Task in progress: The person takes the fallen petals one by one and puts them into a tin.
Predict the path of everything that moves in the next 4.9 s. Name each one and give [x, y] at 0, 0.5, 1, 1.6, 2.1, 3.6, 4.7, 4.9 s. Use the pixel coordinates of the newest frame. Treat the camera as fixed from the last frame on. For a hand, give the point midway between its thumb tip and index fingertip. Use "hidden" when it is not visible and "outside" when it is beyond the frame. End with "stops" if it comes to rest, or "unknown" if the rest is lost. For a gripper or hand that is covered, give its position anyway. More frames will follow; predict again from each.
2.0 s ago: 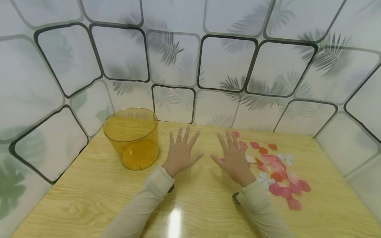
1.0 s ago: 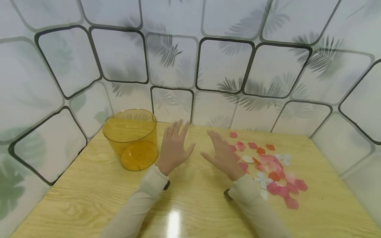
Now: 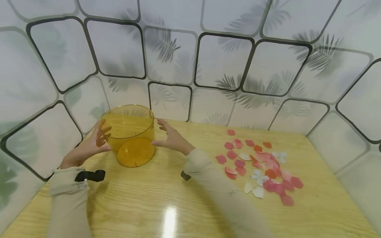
transparent amber tin: [130, 136] [141, 135] [158, 136] [167, 137] stops
curled pink petal: [231, 173] [231, 173] [231, 173] [231, 173] [231, 173] [231, 162] [170, 135] hidden
left hand: [108, 130] [125, 131] [144, 131] [148, 128] [177, 132] [176, 140] stops
right hand: [155, 130] [159, 130] [177, 132] [189, 133] [217, 140] [233, 156] [179, 120] [185, 119]

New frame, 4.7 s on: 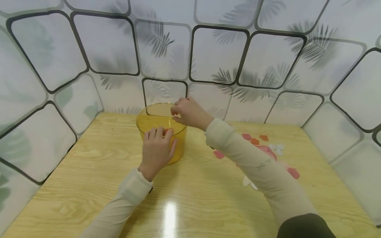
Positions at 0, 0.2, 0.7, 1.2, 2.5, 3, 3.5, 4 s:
pink petal: [229, 149] [229, 149] [229, 149] [229, 149] [229, 149] [223, 130] [191, 108] [170, 117]
right hand: [175, 117] [181, 116] [217, 135] [230, 150] [231, 149] [224, 130] [194, 108] [172, 114]

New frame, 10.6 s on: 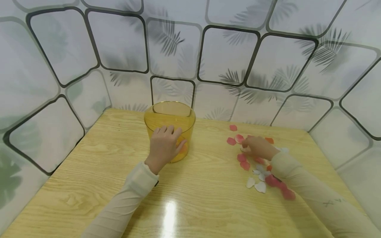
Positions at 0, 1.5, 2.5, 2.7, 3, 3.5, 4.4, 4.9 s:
white petal: [245, 149] [244, 138] [244, 137] [245, 136] [239, 128] [204, 103] hidden hidden
red petal: hidden [248, 144] [239, 141] stops
right hand: [243, 150] [243, 138] [243, 139] [244, 138] [239, 129] [200, 105] [186, 110] [219, 116]

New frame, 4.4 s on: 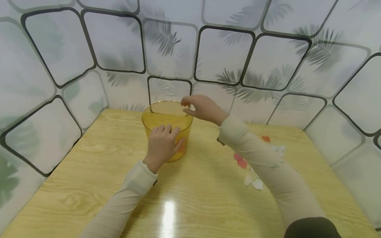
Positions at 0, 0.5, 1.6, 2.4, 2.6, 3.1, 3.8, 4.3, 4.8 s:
red petal: [236, 140] [236, 140] [237, 139] [238, 138] [237, 126] [199, 95] hidden hidden hidden
right hand: [183, 109] [216, 115] [235, 141] [237, 137] [235, 127] [198, 99] [167, 109] [203, 113] [235, 134]

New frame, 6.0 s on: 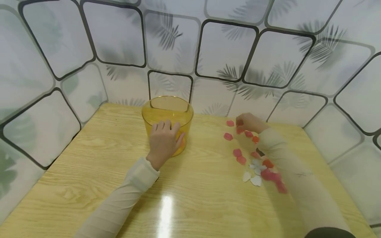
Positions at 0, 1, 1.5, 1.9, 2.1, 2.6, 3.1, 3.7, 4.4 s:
pink petal with pale streak: [240, 129] [183, 94] [164, 103] hidden hidden hidden hidden hidden hidden
deep pink petal: [238, 153] [238, 153] [238, 153] [238, 153] [238, 153] [238, 153] [238, 152] [239, 151] [215, 107]
right hand: [238, 129] [180, 94] [163, 108] [187, 107] [212, 117] [237, 150] [237, 153] [239, 152] [217, 107]

